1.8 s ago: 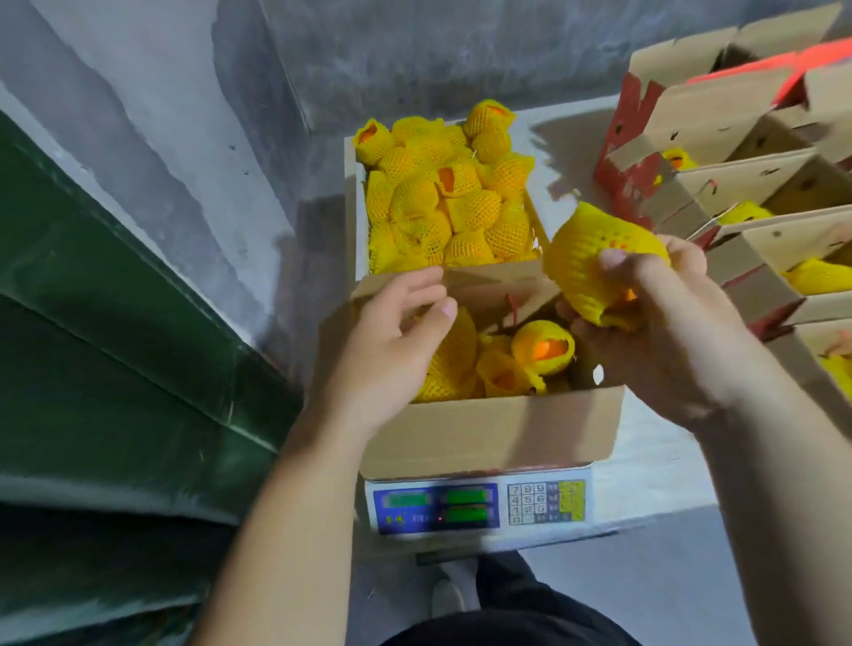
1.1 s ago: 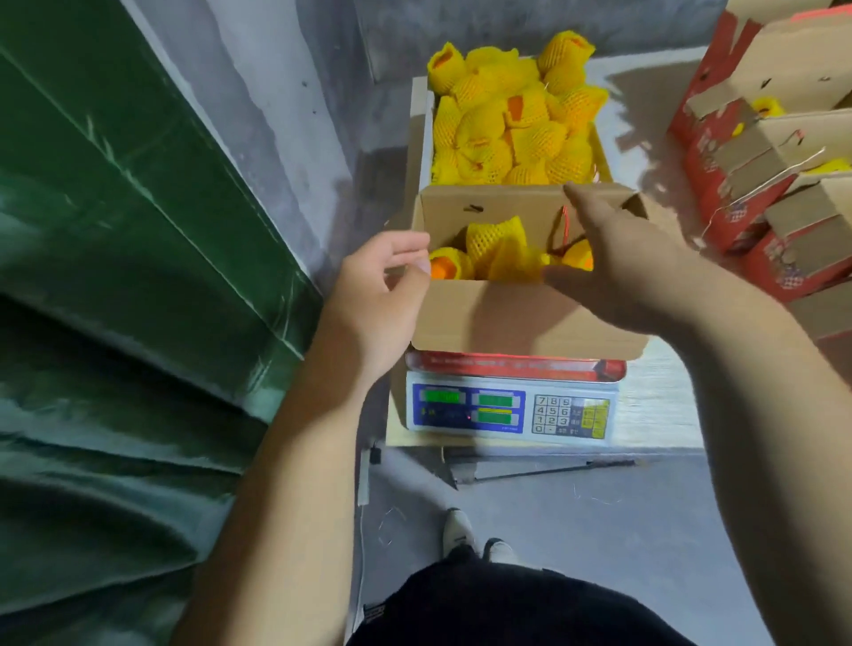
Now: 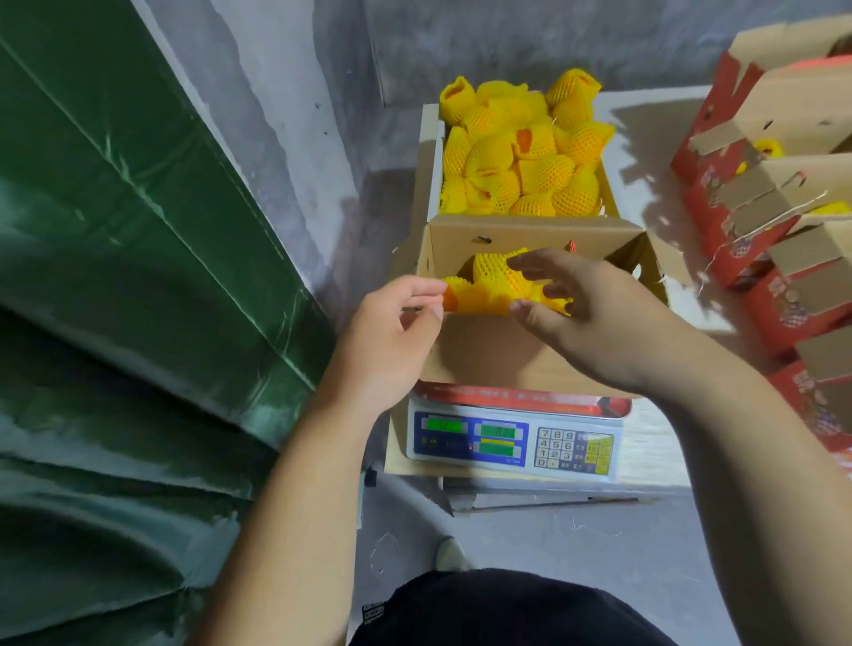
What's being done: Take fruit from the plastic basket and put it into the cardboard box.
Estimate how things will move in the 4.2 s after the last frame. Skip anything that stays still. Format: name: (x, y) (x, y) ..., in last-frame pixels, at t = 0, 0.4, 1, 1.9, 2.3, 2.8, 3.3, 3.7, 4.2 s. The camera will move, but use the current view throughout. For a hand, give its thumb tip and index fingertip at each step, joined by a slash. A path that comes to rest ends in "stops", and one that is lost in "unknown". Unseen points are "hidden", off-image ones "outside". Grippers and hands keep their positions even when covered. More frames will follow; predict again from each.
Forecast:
fruit in yellow foam net: (490, 155) (490, 155) (490, 159) (493, 168) (553, 290) stops
fruit in yellow foam net: (584, 141) (584, 141) (575, 139) (643, 155) (713, 227) (521, 244) (515, 260) (587, 214) (469, 264)
left hand: (436, 302)/(451, 280) (472, 212)/(484, 196) (517, 156)/(492, 134) (509, 125)/(481, 139) (517, 231)/(497, 188) (477, 269)/(476, 237) (444, 293)/(438, 283) (411, 288)/(425, 264) (390, 290)/(405, 273)
right hand: (515, 302)/(508, 260) (582, 208)/(576, 185) (559, 171)/(571, 123) (652, 105)/(620, 121) (761, 165)/(712, 180) (501, 231)/(520, 203) (489, 267)/(534, 220) (565, 224)/(590, 181) (476, 278)/(482, 219)

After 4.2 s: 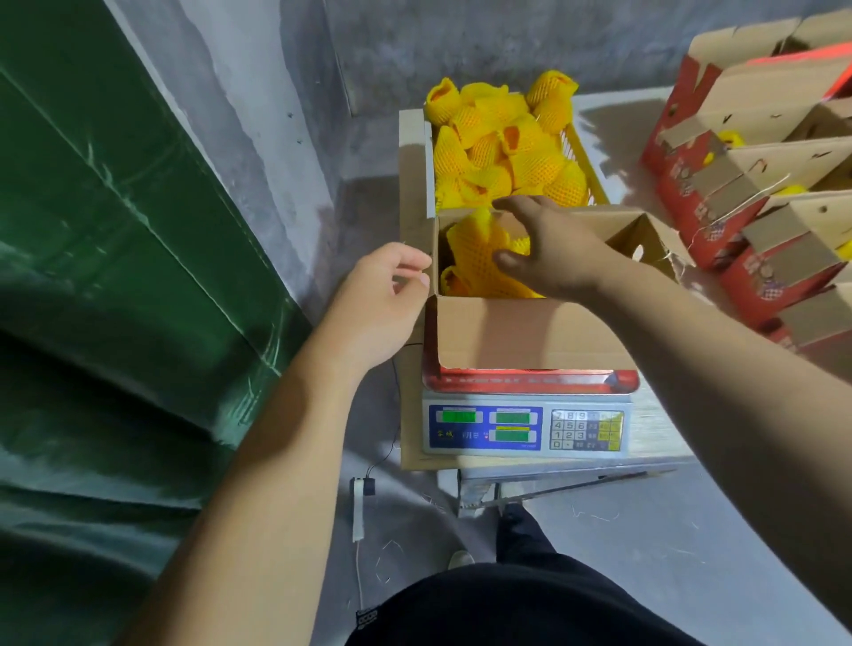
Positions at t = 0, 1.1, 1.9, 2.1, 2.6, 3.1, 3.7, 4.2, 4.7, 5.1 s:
fruit in yellow foam net: (443, 103) (443, 103) (443, 103) (443, 103) (449, 103) (449, 69) (533, 198) (625, 275) stops
fruit in yellow foam net: (554, 113) (554, 113) (554, 113) (554, 113) (549, 121) (552, 123) (650, 151) (625, 222) (521, 249) (530, 236)
left hand: (419, 272)/(432, 255) (479, 266)/(488, 255) (504, 161)/(501, 151) (470, 130)/(459, 118) (460, 107)/(438, 97) (464, 66)/(435, 63) (560, 178)/(535, 164) (510, 247)/(517, 232) (503, 277)/(496, 238) (495, 273)/(489, 242)
right hand: (496, 258)/(496, 202) (517, 269)/(501, 213) (547, 168)/(543, 127) (528, 138)/(531, 96) (548, 144)/(540, 108) (560, 128)/(561, 95) (645, 143)/(658, 108) (616, 233)/(634, 175) (538, 247)/(515, 214) (543, 252)/(523, 199)

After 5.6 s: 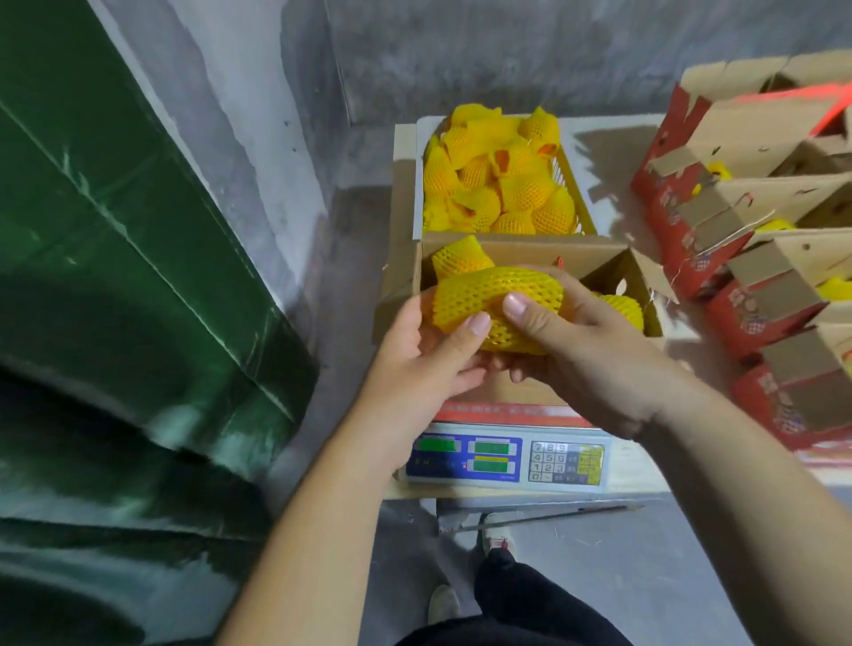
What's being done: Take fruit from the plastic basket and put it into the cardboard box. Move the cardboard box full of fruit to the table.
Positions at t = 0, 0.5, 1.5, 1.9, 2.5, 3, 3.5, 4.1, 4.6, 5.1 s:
cardboard fruit box: (532, 333) (542, 308) (671, 382) outside outside outside outside outside outside outside
fruit in yellow foam net: (497, 308) (541, 186) (566, 216) (566, 216) hidden hidden hidden hidden hidden hidden
left hand: (486, 315)/(462, 287) (437, 286)/(413, 255) (518, 316)/(546, 318) (750, 380)/(770, 381) outside outside outside outside outside outside
right hand: (507, 301)/(497, 283) (564, 146)/(603, 87) (843, 371)/(835, 410) outside outside outside outside outside outside outside

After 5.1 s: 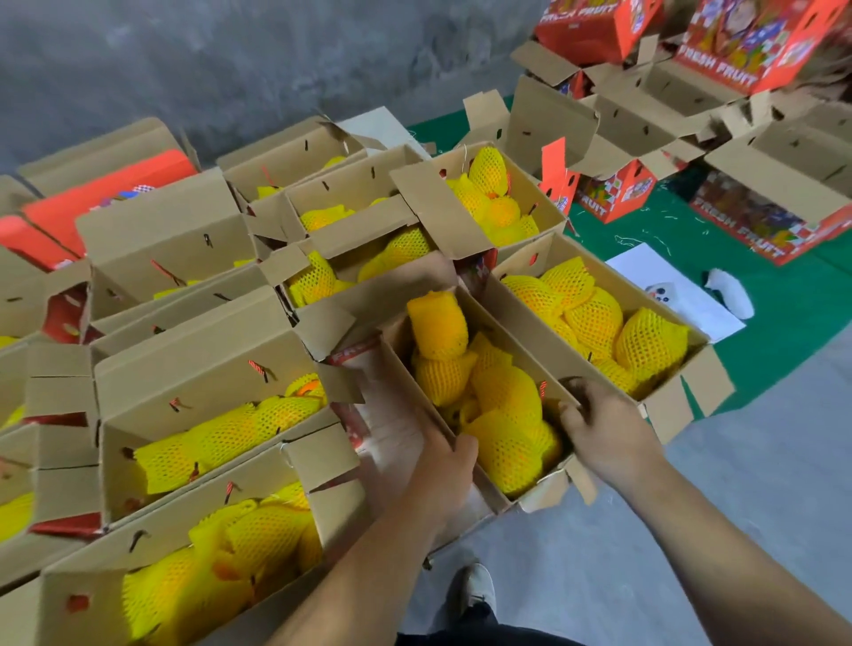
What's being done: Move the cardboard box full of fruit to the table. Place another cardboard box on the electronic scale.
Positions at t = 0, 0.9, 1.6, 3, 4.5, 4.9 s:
cardboard fruit box: (200, 553) (200, 553) (232, 608) (272, 566) hidden outside
left hand: (470, 432)/(445, 413) (175, 553)/(188, 522) outside/(53, 615) outside/(175, 588) unknown
right hand: (562, 407)/(561, 392) (316, 528)/(310, 485) (360, 545)/(328, 517) (357, 579)/(316, 432) unknown

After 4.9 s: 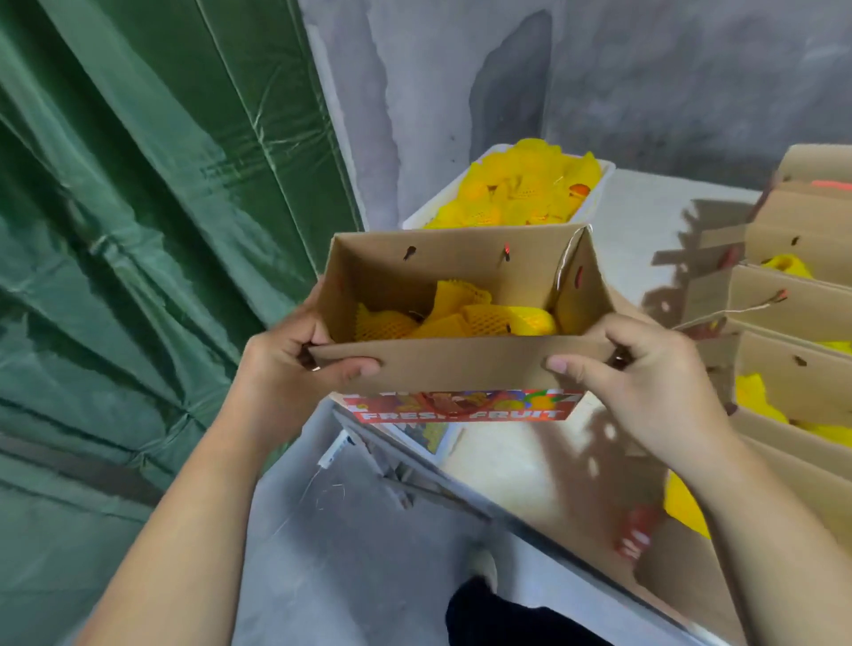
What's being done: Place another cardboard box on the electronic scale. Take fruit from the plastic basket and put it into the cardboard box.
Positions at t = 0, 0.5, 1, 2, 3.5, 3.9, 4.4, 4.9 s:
cardboard fruit box: (459, 326) (423, 270) (412, 283) (424, 300) stops
fruit in yellow foam net: hidden (509, 219) (509, 219) (509, 219) (478, 194) (433, 182) (395, 209) hidden
fruit in yellow foam net: hidden hidden hidden hidden hidden (523, 214) (520, 186) (412, 232)
left hand: (372, 371)/(314, 371) (349, 272)/(327, 267) (347, 268)/(336, 260) (297, 248)/(301, 252) (480, 187)/(482, 164) (438, 145)/(436, 148) (368, 144)/(395, 174) (350, 221)/(372, 198)
right hand: (549, 368)/(580, 375) (455, 295)/(466, 302) (413, 314)/(416, 302) (335, 274)/(349, 264) (468, 158)/(468, 171) (508, 230)/(543, 205) (496, 163)/(509, 182) (369, 183)/(390, 191)

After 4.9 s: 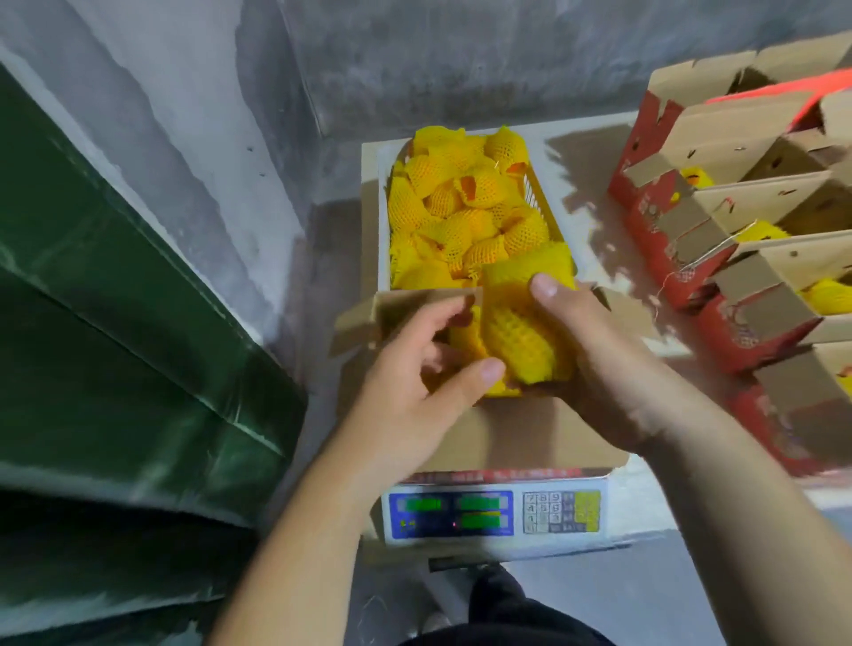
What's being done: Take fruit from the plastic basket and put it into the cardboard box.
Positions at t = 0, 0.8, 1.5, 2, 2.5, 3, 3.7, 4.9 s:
fruit in yellow foam net: (527, 317) (473, 301) (482, 338) stops
fruit in yellow foam net: (427, 172) (427, 172) (427, 172) (427, 172) (427, 172) (435, 173) (469, 190) hidden
fruit in yellow foam net: (482, 188) (482, 188) (482, 188) (482, 188) (482, 188) (490, 197) (586, 169) (613, 415)
left hand: (489, 359)/(472, 302) (384, 425)/(377, 384) (367, 429)/(388, 411) (435, 333)/(456, 314) (446, 226)/(452, 210) (449, 195)/(418, 150) (500, 203)/(446, 174) (487, 409)/(492, 374)
right hand: (527, 290)/(500, 279) (406, 401)/(479, 317) (404, 440)/(413, 375) (442, 337)/(432, 316) (505, 198)/(502, 179) (492, 219)/(497, 179) (576, 182)/(578, 161) (652, 390)/(573, 385)

